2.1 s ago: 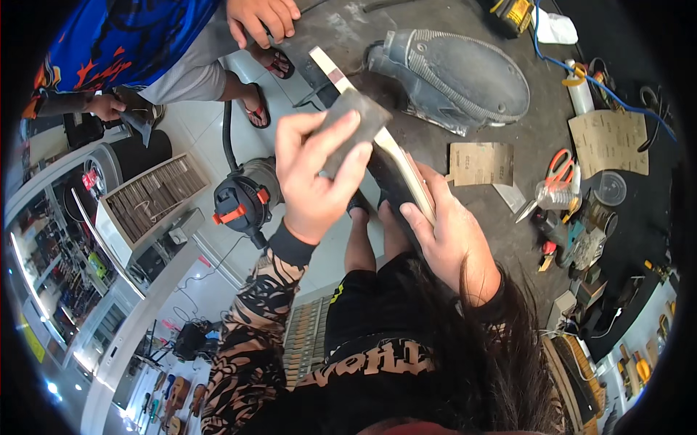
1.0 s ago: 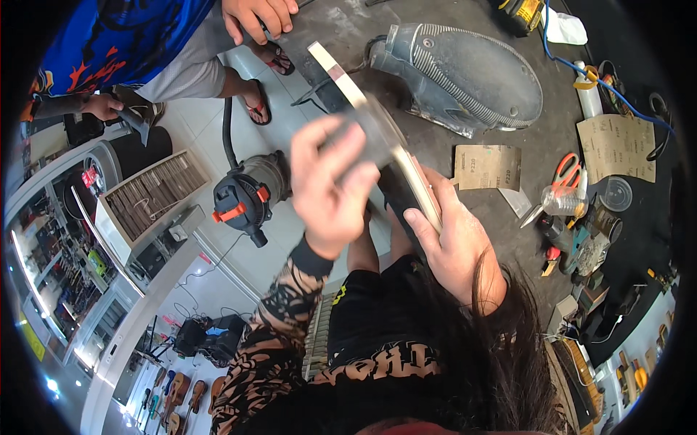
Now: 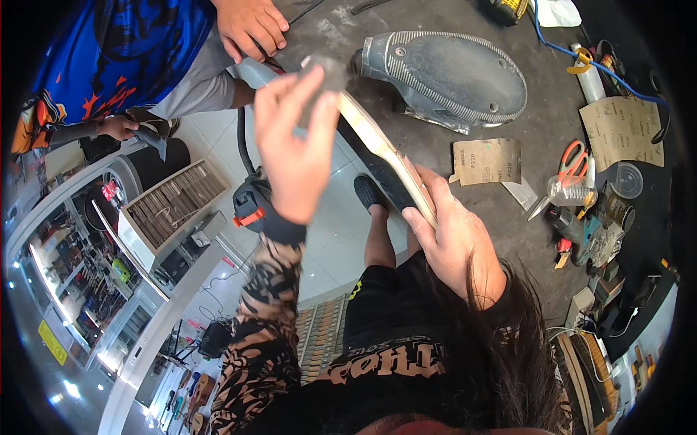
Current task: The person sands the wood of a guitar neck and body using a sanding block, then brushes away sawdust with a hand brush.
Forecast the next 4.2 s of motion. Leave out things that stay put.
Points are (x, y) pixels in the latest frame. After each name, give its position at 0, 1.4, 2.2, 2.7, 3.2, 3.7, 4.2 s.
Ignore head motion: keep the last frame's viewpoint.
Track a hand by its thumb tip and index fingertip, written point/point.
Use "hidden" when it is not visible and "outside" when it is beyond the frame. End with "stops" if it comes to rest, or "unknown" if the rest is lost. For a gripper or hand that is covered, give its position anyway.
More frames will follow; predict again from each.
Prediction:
dark sanding block with sandpaper: (320, 80) (353, 164) (350, 131) (243, 22) (281, 72) (365, 115) (367, 124)
unfinished wooden electric guitar: (419, 194) (414, 186) (418, 192) (428, 238) (443, 262) (461, 251) (464, 241)
left hand: (329, 101)/(319, 73) (363, 176)/(373, 155) (349, 153)/(336, 128) (203, 43)/(201, 14) (277, 67)/(262, 45) (360, 138)/(347, 97) (374, 132)/(362, 92)
right hand: (409, 212)/(423, 167) (402, 213)/(417, 167) (406, 213)/(419, 169) (452, 303)/(432, 280) (457, 322)/(455, 301) (463, 289)/(491, 281) (465, 275)/(491, 266)

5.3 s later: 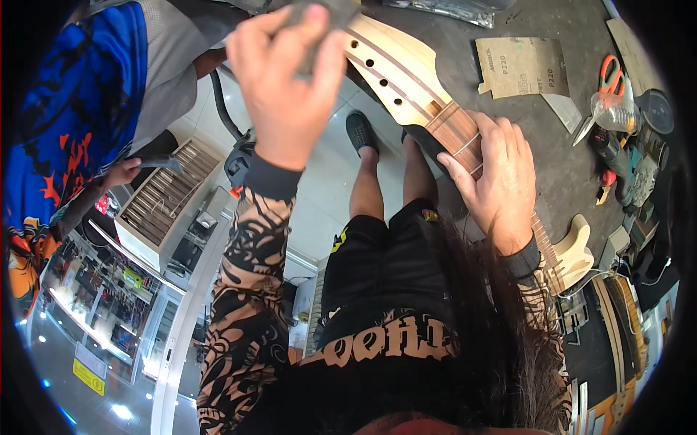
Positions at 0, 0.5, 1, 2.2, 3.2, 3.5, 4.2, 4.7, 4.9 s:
dark sanding block with sandpaper: (321, 22) (396, 73) (389, 145) (419, 181) (405, 67) (404, 61) (318, 0) (354, 37) (366, 58)
unfinished wooden electric guitar: (468, 147) (466, 148) (517, 213) (517, 213) (462, 144) (462, 144) (455, 141) stops
left hand: (347, 58)/(341, 28) (404, 102)/(405, 73) (383, 192)/(362, 132) (413, 213)/(430, 173) (417, 96)/(421, 66) (405, 76)/(409, 43) (339, 16)/outside (364, 60)/(354, 30) (381, 76)/(369, 51)
right hand: (444, 159)/(471, 113) (445, 160)/(473, 117) (383, 204)/(411, 99) (449, 221)/(473, 92) (444, 158)/(467, 104) (447, 158)/(470, 104) (441, 160)/(461, 105) (444, 159)/(468, 105) (445, 159)/(469, 104)

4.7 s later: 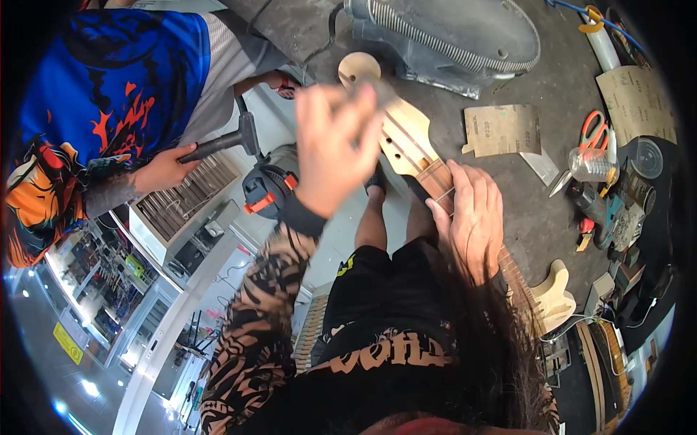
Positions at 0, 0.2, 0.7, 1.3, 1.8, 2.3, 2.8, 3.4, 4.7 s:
dark sanding block with sandpaper: (368, 100) (375, 118) (330, 71) (344, 86) (371, 107) (407, 152) (396, 135) (406, 149) (398, 164)
left hand: (374, 119)/(369, 95) (385, 134)/(377, 114) (346, 83)/(332, 64) (369, 124)/(368, 93) (381, 127)/(380, 102) (412, 174)/(418, 149) (401, 162)/(409, 138) (409, 171)/(422, 150) (400, 182)/(406, 162)

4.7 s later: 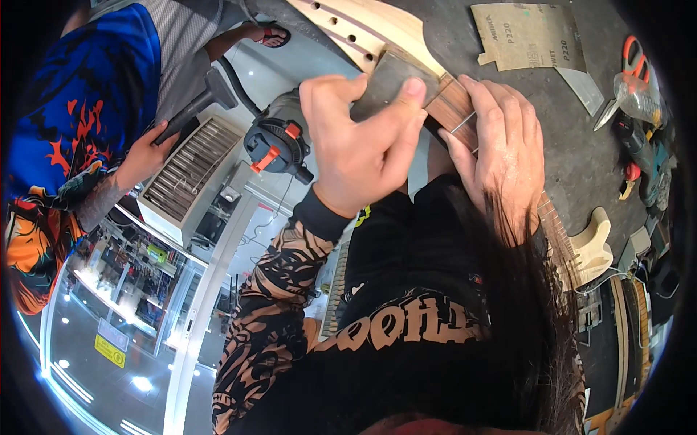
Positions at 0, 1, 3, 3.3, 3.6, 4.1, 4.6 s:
dark sanding block with sandpaper: (394, 87) (409, 62) (407, 60) (395, 76) (335, 88) (354, 177) (365, 185)
unfinished wooden electric guitar: (460, 117) (447, 118) (446, 116) (445, 115) (456, 121) (520, 175) (520, 175)
left hand: (402, 110)/(404, 82) (418, 90)/(431, 62) (409, 98)/(425, 74) (405, 95)/(423, 75) (333, 118)/(303, 73) (336, 178)/(345, 141) (348, 175)/(368, 156)
right hand: (453, 135)/(463, 75) (454, 141)/(461, 73) (451, 137)/(461, 72) (450, 136)/(458, 72) (456, 140)/(470, 78) (449, 133)/(424, 102) (487, 114)/(437, 92)

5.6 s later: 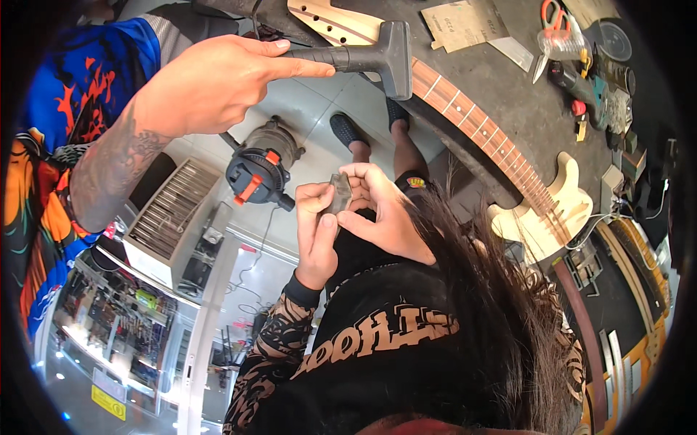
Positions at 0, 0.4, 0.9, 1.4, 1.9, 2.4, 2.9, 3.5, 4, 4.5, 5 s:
dark sanding block with sandpaper: (340, 194) (356, 201) (380, 189) (391, 154) (386, 163) (384, 97) (376, 61) (379, 53) (374, 50) (371, 61) (372, 65)
unfinished wooden electric guitar: (482, 133) (482, 133) (482, 133) (482, 133) (482, 133) (482, 133) (411, 91) (405, 85) (402, 85) stops
left hand: (329, 216)/(329, 189) (351, 226)/(356, 192) (364, 220)/(375, 184) (395, 180)/(366, 119) (392, 209)/(363, 152) (384, 131)/(383, 95) (380, 93)/(384, 61) (382, 78)/(387, 54) (374, 78)/(380, 53) (375, 89)/(383, 61) (377, 89)/(382, 64)
right hand: (339, 215)/(342, 171) (363, 223)/(363, 156) (392, 211)/(374, 133) (389, 204)/(410, 148) (392, 194)/(399, 152) (410, 122)/(426, 52) (418, 102)/(428, 59) (419, 107)/(436, 65) (417, 107)/(435, 65) (415, 107)/(434, 66) (408, 102)/(427, 64)

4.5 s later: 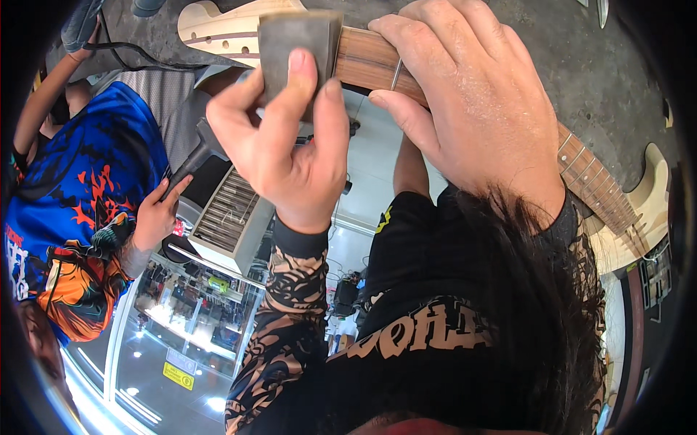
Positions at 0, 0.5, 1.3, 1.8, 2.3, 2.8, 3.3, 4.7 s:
dark sanding block with sandpaper: (300, 57) (299, 63) (302, 33) (307, 36) (289, 55) (302, 42) (301, 57) (303, 65)
left hand: (332, 87)/(309, 53) (328, 91)/(307, 59) (331, 64)/(309, 35) (339, 63)/(318, 28) (321, 79)/(298, 46) (338, 77)/(314, 42) (333, 89)/(311, 55) (333, 93)/(313, 60)
right hand: (395, 100)/(395, 25) (387, 93)/(388, 26) (401, 110)/(393, 37) (400, 104)/(394, 29) (392, 103)/(388, 29) (392, 93)/(378, 20) stops

